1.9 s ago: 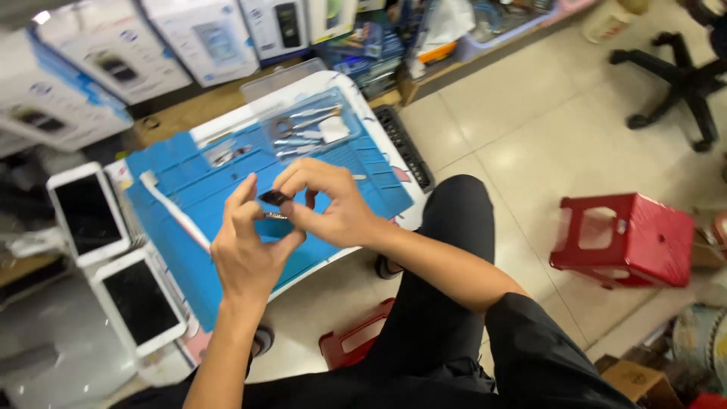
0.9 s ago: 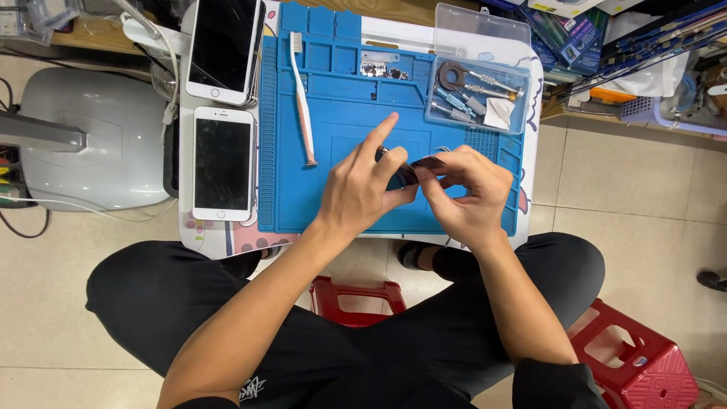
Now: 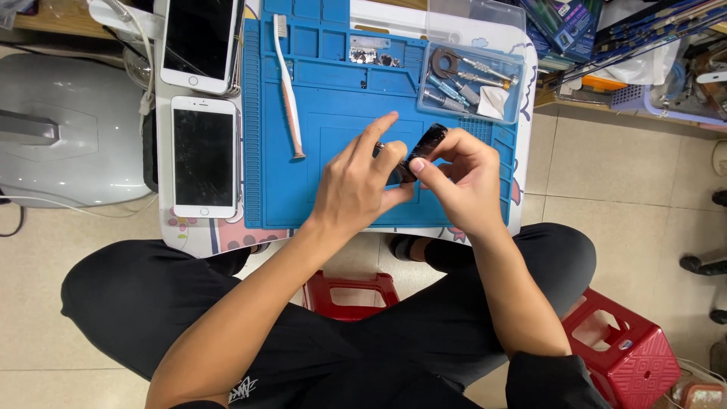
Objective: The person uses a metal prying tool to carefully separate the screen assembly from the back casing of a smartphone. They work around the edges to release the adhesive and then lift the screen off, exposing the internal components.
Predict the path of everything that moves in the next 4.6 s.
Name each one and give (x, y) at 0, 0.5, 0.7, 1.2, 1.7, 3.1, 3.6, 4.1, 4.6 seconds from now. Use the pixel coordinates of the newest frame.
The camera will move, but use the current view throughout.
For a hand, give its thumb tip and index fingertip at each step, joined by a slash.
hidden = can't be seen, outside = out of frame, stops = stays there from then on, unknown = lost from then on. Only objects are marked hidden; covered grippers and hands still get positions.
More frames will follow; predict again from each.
left hand: (416, 171)/(394, 157) (419, 176)/(392, 163) (419, 177)/(392, 164) (415, 174)/(389, 163) (414, 174)/(389, 165) (410, 179)/(389, 169) (407, 181)/(382, 158) (417, 187)/(382, 157) (410, 190)/(379, 159)
right hand: (415, 159)/(422, 161) (411, 159)/(418, 159) (412, 160)/(419, 160) (414, 168)/(421, 169) (417, 165)/(421, 174) stops

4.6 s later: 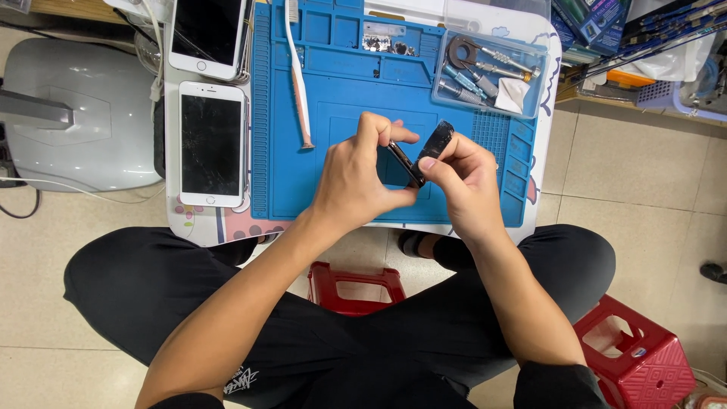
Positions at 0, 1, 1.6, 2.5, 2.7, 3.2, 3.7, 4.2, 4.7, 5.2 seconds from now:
black smartphone: (396, 166) (392, 162) (396, 167) (395, 169) (395, 169) (393, 167) (389, 161) (399, 170) (407, 178) (407, 179)
flat dark metal prying tool: (435, 144) (445, 158) (446, 145) (442, 155) (441, 146) (441, 153) (446, 148) (448, 164) (454, 163) (444, 165)
left hand: (419, 184)/(387, 150) (422, 182)/(384, 145) (413, 174)/(398, 157) (413, 175)/(393, 158) (410, 175)/(390, 159) (413, 175)/(391, 155) (418, 178)/(387, 141) (428, 189)/(403, 152) (425, 193)/(407, 163) (428, 193)/(411, 165)
right hand: (424, 159)/(428, 169) (429, 171)/(433, 176) (430, 159)/(431, 167) (429, 165)/(434, 171) (425, 161)/(428, 168) (426, 159)/(433, 167) (430, 160)/(433, 167) (435, 167)/(439, 180) (436, 164)/(445, 174) (428, 163)/(437, 176)

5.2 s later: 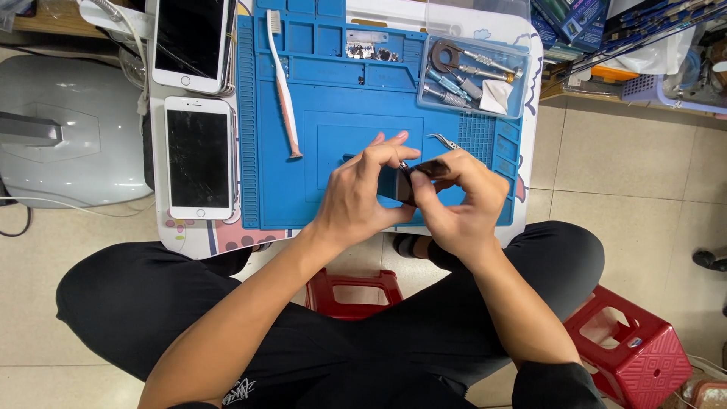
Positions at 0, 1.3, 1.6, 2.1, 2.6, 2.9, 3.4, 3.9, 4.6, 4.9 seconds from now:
black smartphone: (395, 184) (398, 185) (405, 186) (397, 189) (398, 189) (396, 190) (395, 188) (382, 167) stops
flat dark metal prying tool: (431, 169) (424, 146) (426, 139) (422, 148) (424, 142) (419, 143) (421, 146) (440, 170) (430, 159) (425, 171)
left hand: (417, 196)/(399, 170) (420, 205)/(406, 169) (412, 207)/(401, 168) (404, 209)/(403, 165) (400, 206)/(403, 166) (399, 207)/(402, 168) (397, 206)/(401, 163) (401, 179)/(393, 149) (403, 177)/(397, 158) (397, 179)/(396, 158)
right hand: (414, 168)/(424, 181) (416, 161)/(422, 178) (421, 155)/(424, 173) (418, 162)/(423, 176) (417, 156)/(418, 162) (415, 157)/(416, 158) (414, 162)/(422, 166) (424, 167)/(432, 178) (415, 169)/(415, 173) (411, 179)/(414, 181)

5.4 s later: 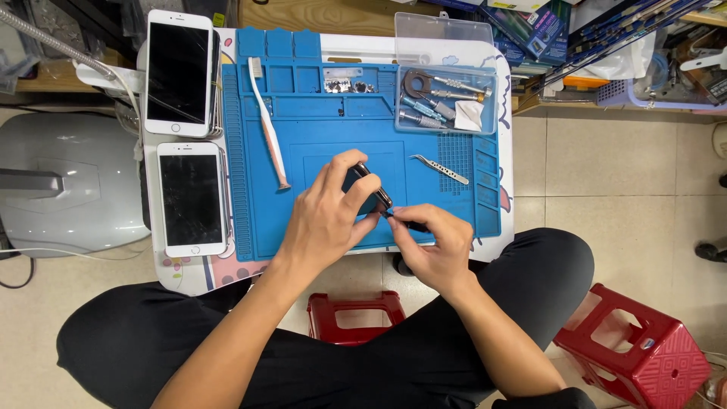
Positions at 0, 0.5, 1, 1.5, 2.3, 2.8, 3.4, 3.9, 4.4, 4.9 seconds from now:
black smartphone: (366, 191) (365, 192) (365, 194) (368, 190) (371, 204) (372, 197) (360, 194) (355, 194) stops
flat dark metal prying tool: (412, 225) (406, 226) (409, 218) (441, 194) (475, 108) stops
left hand: (376, 207)/(376, 187) (374, 210)/(373, 187) (374, 212)/(370, 193) (382, 210)/(366, 170) (368, 229)/(375, 180) (366, 223)/(382, 175) (337, 221)/(352, 170) (332, 224)/(343, 177) (333, 223)/(340, 182) (324, 213)/(336, 185)
right hand: (394, 217)/(393, 217) (389, 215)/(387, 218) (386, 211)/(384, 215) (420, 184)/(425, 186) (480, 123)/(488, 102) (396, 226)/(390, 175) (393, 215)/(389, 170) (395, 216)/(386, 171) (385, 215)/(378, 174) (384, 208)/(379, 178)

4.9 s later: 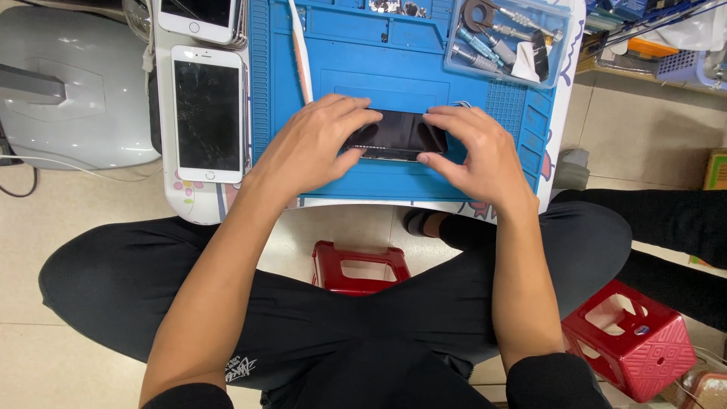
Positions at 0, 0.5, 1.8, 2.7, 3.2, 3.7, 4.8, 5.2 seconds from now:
curved metal tweezers: (466, 106) (466, 106) (466, 106) (466, 106) (466, 106) (466, 106) (466, 106) (486, 114)
left hand: (357, 151)/(374, 120) (364, 128)/(377, 112) (366, 113)/(382, 102) (365, 114)/(381, 92) (347, 123)/(363, 91) (357, 117)/(369, 102) (368, 115)/(383, 107) (378, 113)/(385, 99)
right hand: (423, 155)/(423, 119) (429, 129)/(425, 114) (450, 120)/(432, 110) (448, 118)/(434, 109) (448, 119)/(433, 110) (448, 120)/(433, 112) (463, 132)/(469, 101) (477, 123)/(484, 106)

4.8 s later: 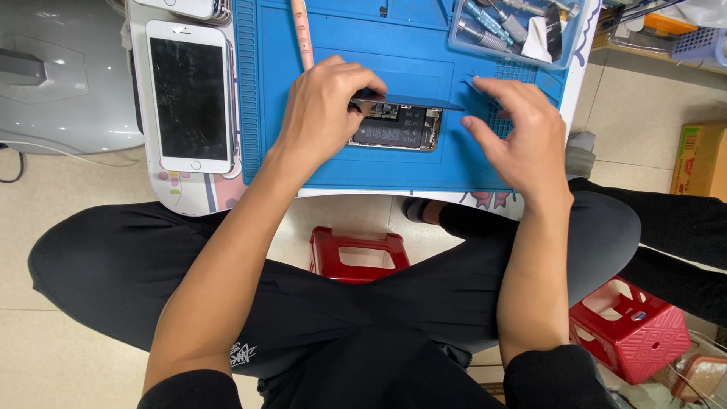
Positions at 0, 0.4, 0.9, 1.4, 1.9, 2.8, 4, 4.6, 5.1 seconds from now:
curved metal tweezers: (479, 87) (491, 98) (476, 137) (419, 131) (404, 127) (404, 128) (396, 130) (427, 130) (420, 130)
right hand: (466, 117)/(474, 84) (481, 107)/(490, 89) (481, 145)/(478, 141) (417, 138)/(420, 130) (401, 123)/(401, 123) (397, 123)/(401, 123) (393, 122)/(401, 127) (419, 127)/(423, 131) (411, 129)/(413, 129)

